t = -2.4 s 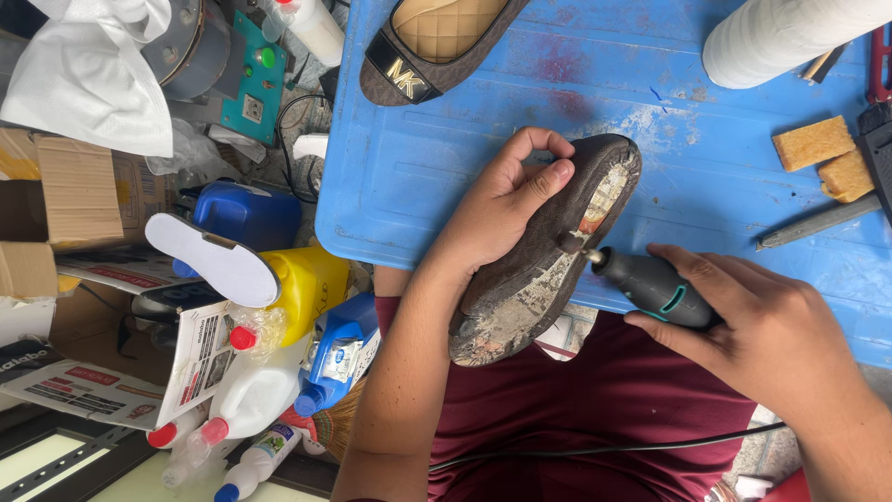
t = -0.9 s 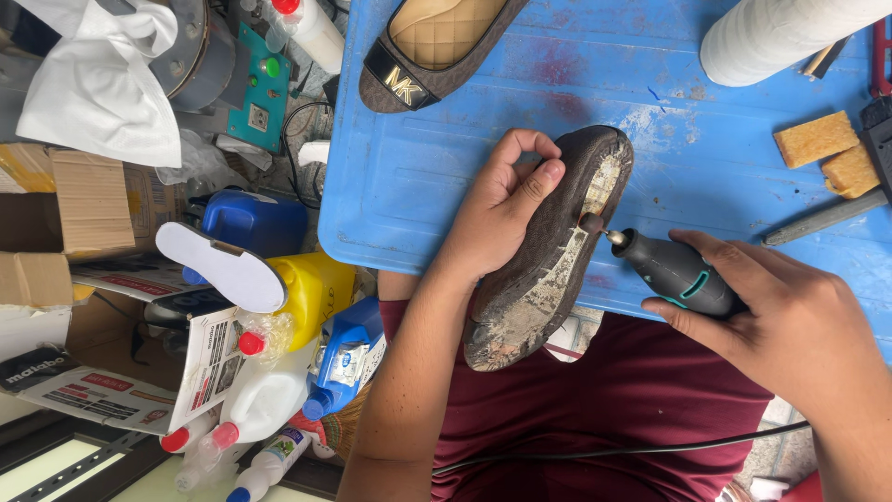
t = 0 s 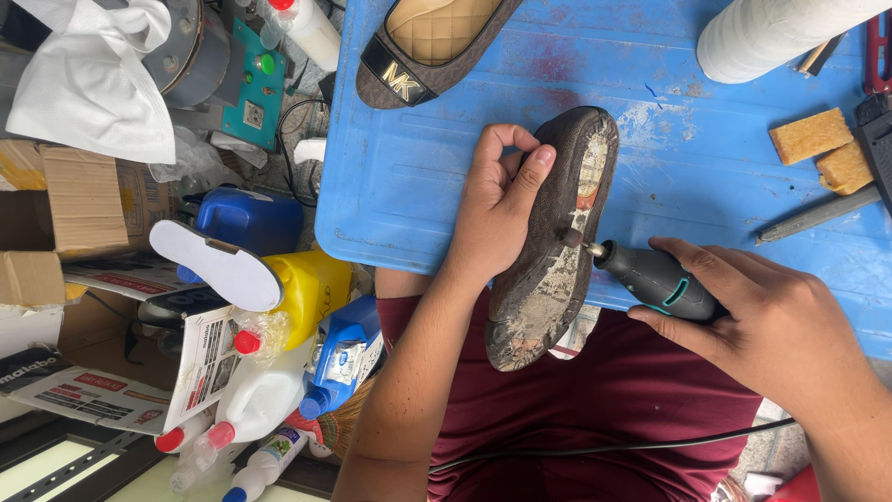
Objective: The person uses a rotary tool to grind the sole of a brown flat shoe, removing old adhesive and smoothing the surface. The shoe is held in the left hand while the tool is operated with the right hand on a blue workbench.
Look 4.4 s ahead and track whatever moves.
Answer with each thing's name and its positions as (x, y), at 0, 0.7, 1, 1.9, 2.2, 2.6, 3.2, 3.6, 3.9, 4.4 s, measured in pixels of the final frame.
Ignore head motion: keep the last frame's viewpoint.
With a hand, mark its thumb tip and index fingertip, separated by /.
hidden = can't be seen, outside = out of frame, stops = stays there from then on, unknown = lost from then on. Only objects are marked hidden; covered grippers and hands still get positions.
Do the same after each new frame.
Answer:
black and teal rotary tool: (659, 282) (653, 286) (652, 283) (651, 292) (649, 296) (655, 291) (654, 296) (651, 294) (695, 296) (713, 310)
left hand: (545, 154)/(537, 152) (548, 153)/(537, 159) (546, 152)/(535, 161) (544, 152)/(535, 161) (544, 152)/(535, 160) (544, 152)/(535, 161) (546, 153)/(534, 163) (542, 156)/(534, 164) (545, 179)/(533, 121) (530, 240)/(504, 173)
right hand: (641, 314)/(674, 250) (637, 323)/(663, 254) (636, 319)/(665, 252) (638, 325)/(665, 255) (638, 331)/(659, 260) (641, 325)/(669, 255) (643, 334)/(665, 260) (640, 332)/(667, 262) (664, 335)/(695, 270) (694, 356)/(709, 282)

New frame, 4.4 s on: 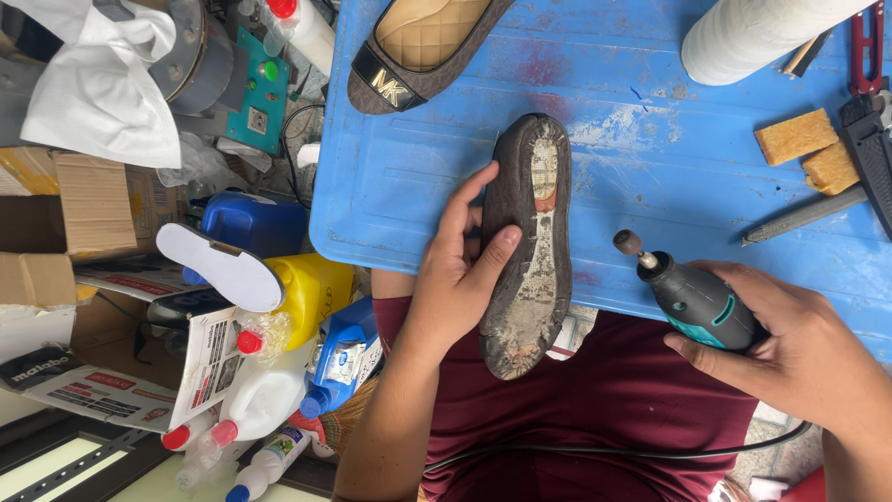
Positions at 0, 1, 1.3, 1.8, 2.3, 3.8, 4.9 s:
brown flat shoe with stripped sole: (528, 247) (587, 222) (592, 223) (593, 221) (594, 221) (589, 219) (587, 219)
black and teal rotary tool: (698, 303) (684, 328) (687, 314) (685, 298) (677, 304) (661, 318) (672, 307)
left hand: (514, 237)/(488, 173) (578, 192)/(588, 179) (585, 193)/(590, 163) (586, 195)/(590, 153) (586, 193)/(589, 151) (577, 188)/(576, 148) (578, 187)/(577, 146)
right hand: (682, 348)/(695, 275) (658, 361)/(689, 292) (660, 350)/(695, 277) (661, 331)/(698, 261) (656, 337)/(685, 267) (646, 353)/(670, 280) (650, 340)/(685, 271)

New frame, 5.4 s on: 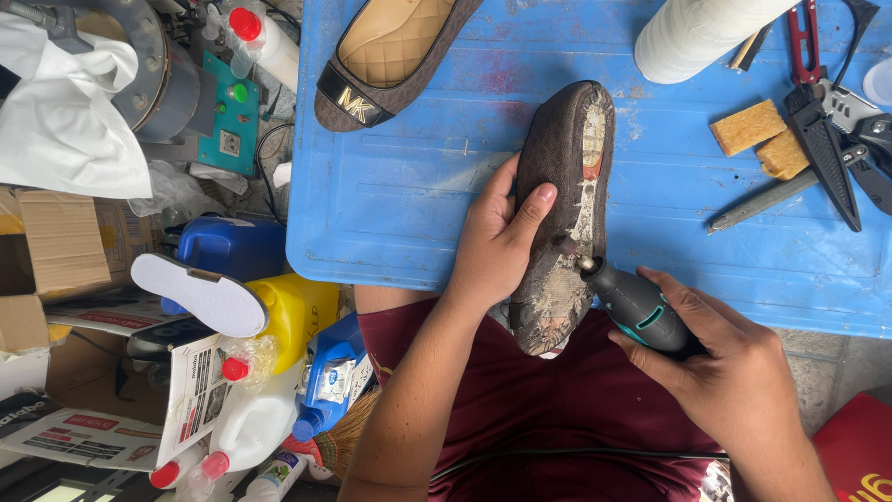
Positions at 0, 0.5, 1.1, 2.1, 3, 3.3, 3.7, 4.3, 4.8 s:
brown flat shoe with stripped sole: (563, 220) (562, 219) (565, 219) (563, 218) (563, 219) (564, 218) (563, 220) (568, 210) (530, 244)
black and teal rotary tool: (638, 308) (631, 316) (634, 314) (644, 312) (636, 315) (635, 318) (638, 312) (667, 308) (730, 380)
left hand: (549, 189)/(546, 152) (548, 188)/(546, 151) (549, 188)/(548, 151) (550, 189)/(546, 154) (552, 185)/(547, 152) (551, 189)/(547, 154) (550, 187)/(546, 152) (555, 182)/(554, 147) (492, 290)/(487, 243)
right hand: (620, 340)/(651, 269) (616, 347)/(638, 274) (617, 346)/(642, 271) (630, 346)/(654, 272) (624, 350)/(643, 275) (626, 355)/(645, 278) (628, 346)/(648, 272) (651, 339)/(679, 266) (702, 409)/(737, 347)

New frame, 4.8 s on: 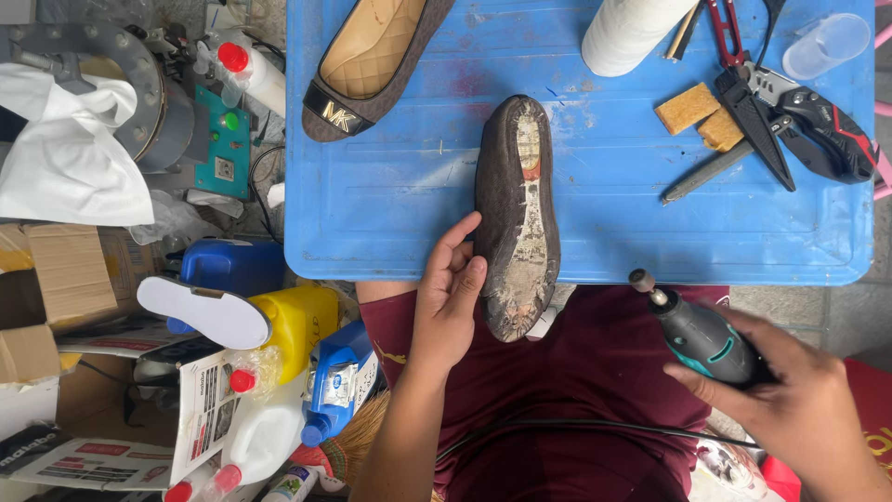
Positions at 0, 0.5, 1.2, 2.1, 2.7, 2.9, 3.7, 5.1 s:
brown flat shoe with stripped sole: (517, 219) (520, 213) (527, 199) stops
black and teal rotary tool: (707, 342) (644, 322) (597, 293) (593, 282) (591, 291) (588, 289) (590, 306) (589, 298)
left hand: (482, 263)/(477, 220) (477, 229)/(481, 198) (493, 210)/(492, 182) stops
right hand: (682, 370)/(712, 310) (624, 354)/(647, 285) (581, 328)/(595, 257) (574, 317)/(588, 242) (581, 328)/(591, 254) (576, 324)/(584, 249) (575, 339)/(585, 271) (583, 332)/(585, 259)

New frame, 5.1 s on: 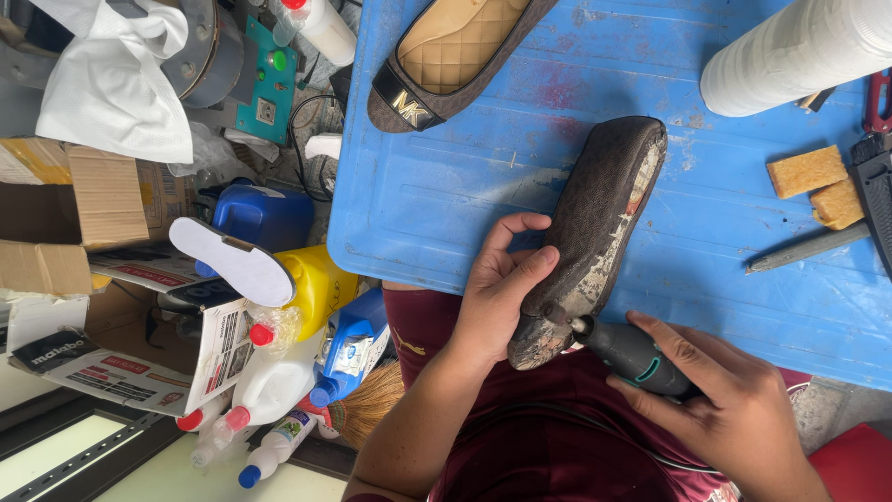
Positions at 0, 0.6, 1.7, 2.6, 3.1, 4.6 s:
black and teal rotary tool: (636, 357) (630, 362) (636, 363) (653, 345) (639, 360) (647, 348)
right hand: (623, 390)/(639, 315) (618, 396)/(632, 319) (620, 397)/(636, 322) (628, 379)/(661, 304) (621, 393)/(640, 318) (628, 381)/(655, 306)

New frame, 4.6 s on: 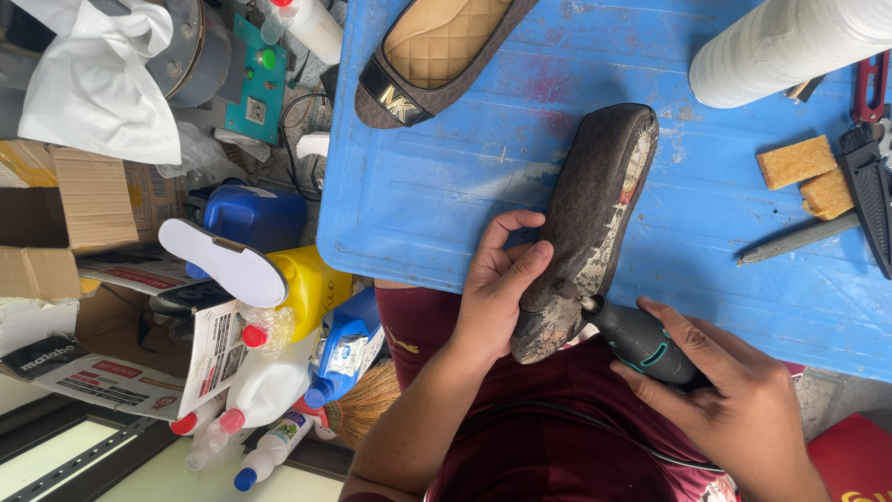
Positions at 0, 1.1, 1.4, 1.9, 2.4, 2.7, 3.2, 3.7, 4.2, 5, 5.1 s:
right hand: (624, 375)/(650, 299) (636, 366)/(654, 289) (636, 372)/(647, 293) (631, 367)/(648, 291) (631, 381)/(641, 301) (640, 366)/(654, 290) (634, 372)/(646, 293) (632, 379)/(640, 304) (637, 370)/(660, 292) (627, 374)/(643, 299) (624, 372)/(644, 296)

